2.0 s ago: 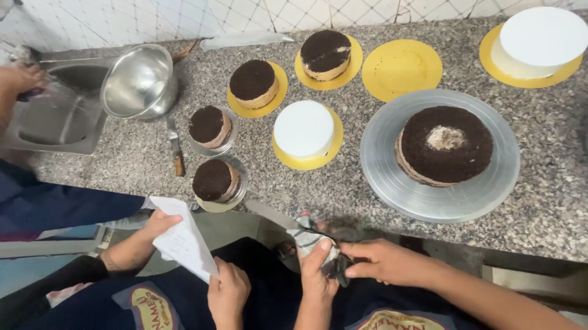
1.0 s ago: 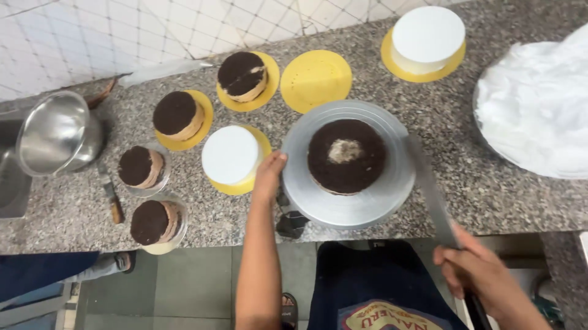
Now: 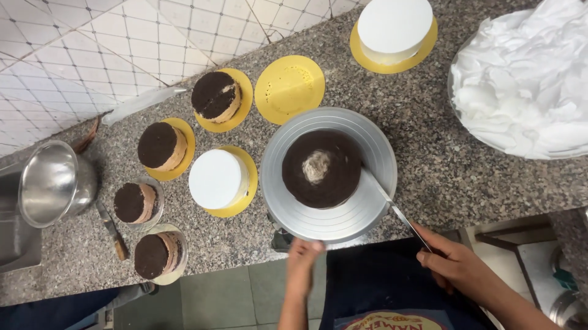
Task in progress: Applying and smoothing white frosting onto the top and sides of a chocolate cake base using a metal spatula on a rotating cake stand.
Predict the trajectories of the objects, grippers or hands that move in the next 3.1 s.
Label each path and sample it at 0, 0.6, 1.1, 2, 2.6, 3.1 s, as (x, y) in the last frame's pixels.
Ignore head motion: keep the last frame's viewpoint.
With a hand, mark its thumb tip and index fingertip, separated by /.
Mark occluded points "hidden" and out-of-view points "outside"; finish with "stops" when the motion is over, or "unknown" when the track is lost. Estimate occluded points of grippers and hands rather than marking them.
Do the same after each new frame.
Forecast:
long metal spatula with black handle: (413, 231) (433, 251) (409, 246) (412, 249) (428, 231) (416, 232)
left hand: (320, 244)/(319, 234) (279, 223)/(284, 218) (285, 226)/(289, 225) (287, 228)/(292, 224) (282, 214)/(283, 204) (315, 243)/(310, 235)
right hand: (417, 254)/(412, 221) (447, 271)/(444, 262) (395, 230)/(392, 244) (397, 230)/(389, 239) (438, 251)/(424, 226) (427, 255)/(418, 226)

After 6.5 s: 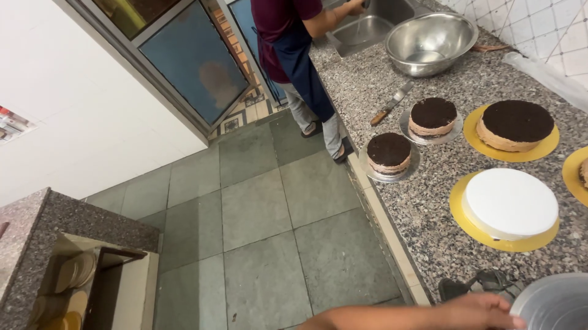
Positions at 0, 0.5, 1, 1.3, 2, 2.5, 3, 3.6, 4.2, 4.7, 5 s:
round metal rotating cake stand: (565, 316) (563, 316) outside outside outside outside outside outside outside outside outside
left hand: (520, 323)/(513, 325) (504, 327)/(505, 325) outside outside outside outside outside outside outside outside outside

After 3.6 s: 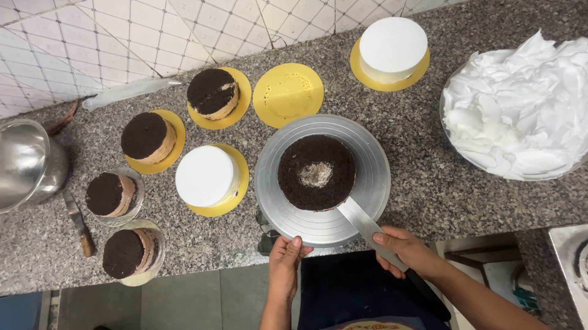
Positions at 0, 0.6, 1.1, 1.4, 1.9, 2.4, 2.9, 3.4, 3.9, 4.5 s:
long metal spatula with black handle: (388, 253) (410, 270) (405, 243) (400, 241) (400, 240) (416, 220) (374, 209) (386, 204) (320, 251) (309, 266)
grey checked cloth: (266, 238) (266, 238) (266, 238) (266, 238) (266, 238) (266, 238) (260, 243) (252, 271) (242, 304) (223, 275)
left hand: (295, 237)/(301, 235) (284, 235)/(292, 232) (280, 225)/(284, 226) (309, 250)/(314, 245) (300, 240)/(298, 232) (294, 237)/(299, 235) (280, 239)/(265, 225) (299, 223)/(271, 204) (244, 306)/(238, 269) (223, 257)/(219, 250)
right hand: (377, 232)/(370, 245) (415, 269)/(412, 277) (410, 254)/(404, 229) (400, 257)/(395, 240) (403, 259)/(397, 229) (428, 258)/(422, 225) (394, 232)/(373, 200) (399, 234)/(383, 199) (347, 297)/(327, 259) (397, 286)/(375, 269)

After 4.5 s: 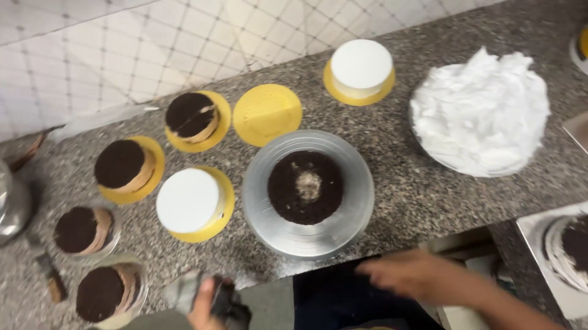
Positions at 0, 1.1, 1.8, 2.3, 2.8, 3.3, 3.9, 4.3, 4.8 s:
long metal spatula with black handle: (303, 280) (419, 172) (530, 161) (501, 172) (484, 192) (363, 201) (495, 145) (504, 161) (452, 183)
grey checked cloth: (216, 301) (247, 251) stops
left hand: (214, 283)/(209, 276) (266, 247)/(271, 242) (256, 250)/(264, 241) (265, 251)/(270, 246) (274, 253)/(278, 243) (280, 261)/(282, 256) (271, 251)/(275, 246) (272, 253)/(276, 248) (265, 255)/(273, 249)
right hand: (389, 286)/(367, 273) (444, 202)/(431, 188) (544, 182)/(531, 161) (513, 178)/(509, 174) (492, 196)/(486, 187) (392, 226)/(374, 199) (514, 164)/(507, 143) (515, 173)/(509, 158) (470, 194)/(465, 182)

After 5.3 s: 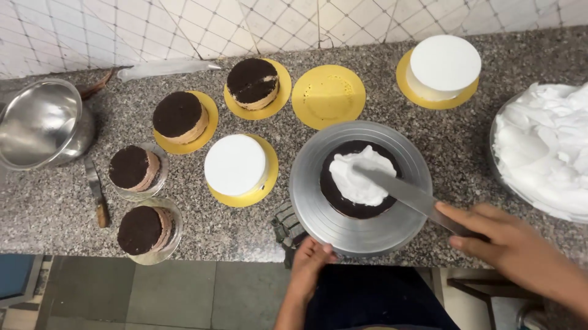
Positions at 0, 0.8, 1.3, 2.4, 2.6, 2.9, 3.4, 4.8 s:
long metal spatula with black handle: (430, 207) (433, 214) (442, 216) (452, 212) (450, 206) (453, 209) (445, 218) (443, 221)
left hand: (326, 243)/(329, 237) (334, 243)/(339, 242) (330, 245)/(338, 245) (334, 249)/(341, 249) (340, 252)/(347, 251) stops
right hand: (453, 239)/(440, 202) (458, 245)/(446, 213) (456, 249)/(445, 212) (464, 248)/(453, 210) (459, 248)/(451, 210) (462, 248)/(454, 210) (459, 253)/(448, 213) (458, 255)/(448, 218)

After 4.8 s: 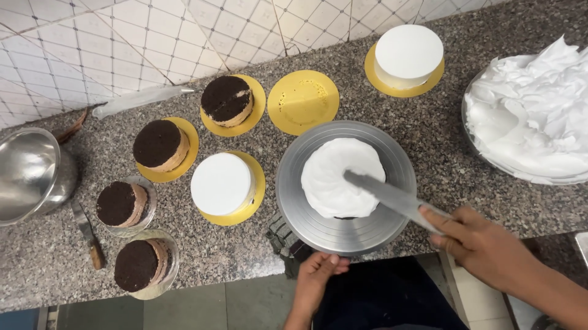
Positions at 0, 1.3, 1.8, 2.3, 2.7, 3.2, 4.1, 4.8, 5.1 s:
long metal spatula with black handle: (420, 212) (426, 205) (431, 197) (417, 213) (433, 199) (421, 211) (431, 201) (413, 218) (412, 220)
left hand: (330, 253)/(337, 256) (322, 251)/(331, 253) (327, 254)/(336, 255) (333, 254)/(340, 257) (324, 253)/(332, 256) (330, 257)/(338, 258) (322, 251)/(329, 254) (339, 261)/(342, 258) (320, 253)/(325, 250)
right hand: (439, 242)/(425, 207) (438, 237)/(427, 200) (440, 235)/(428, 201) (436, 243)/(421, 209) (445, 240)/(431, 205) (437, 246)/(423, 213) (443, 241)/(425, 205) (426, 250)/(413, 214) (425, 252)/(412, 215)

